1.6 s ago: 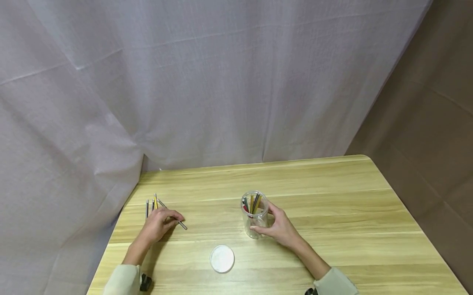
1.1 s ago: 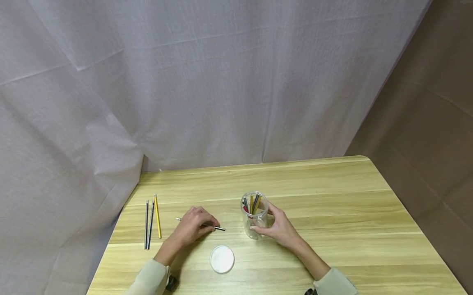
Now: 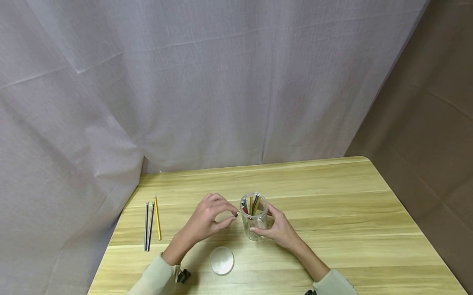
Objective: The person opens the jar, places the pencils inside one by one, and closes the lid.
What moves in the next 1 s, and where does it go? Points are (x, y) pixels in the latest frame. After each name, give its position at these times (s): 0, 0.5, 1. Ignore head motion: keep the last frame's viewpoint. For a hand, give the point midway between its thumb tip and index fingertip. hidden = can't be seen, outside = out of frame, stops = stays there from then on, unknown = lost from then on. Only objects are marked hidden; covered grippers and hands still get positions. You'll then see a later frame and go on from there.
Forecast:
black pencil: (235, 216) (238, 212) (229, 200)
left hand: (244, 215) (243, 205) (233, 192)

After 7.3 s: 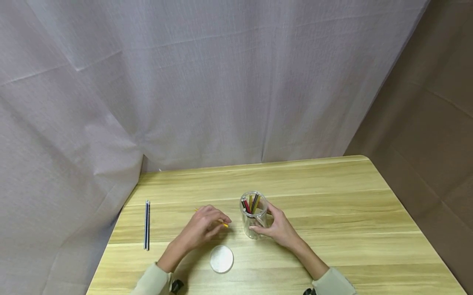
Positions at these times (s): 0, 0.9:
yellow pencil: (212, 219) (235, 215)
left hand: (235, 224) (243, 214)

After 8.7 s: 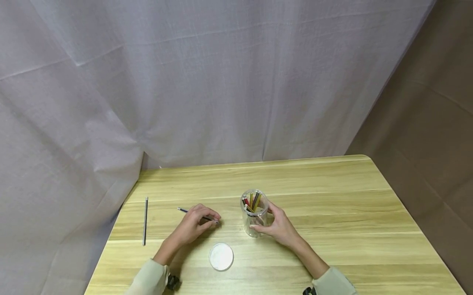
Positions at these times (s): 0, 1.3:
dark blue pencil: (200, 216) (233, 211)
left hand: (226, 220) (240, 195)

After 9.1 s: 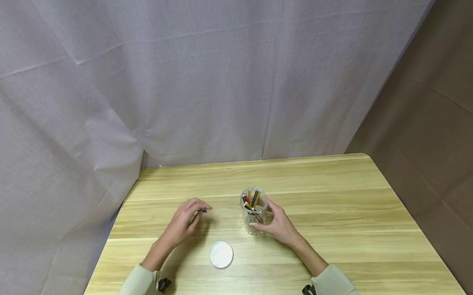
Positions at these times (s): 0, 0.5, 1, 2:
dark gray pencil: (200, 211) (209, 210) (216, 202) (219, 185)
left hand: (215, 210) (219, 202) (215, 190) (209, 168)

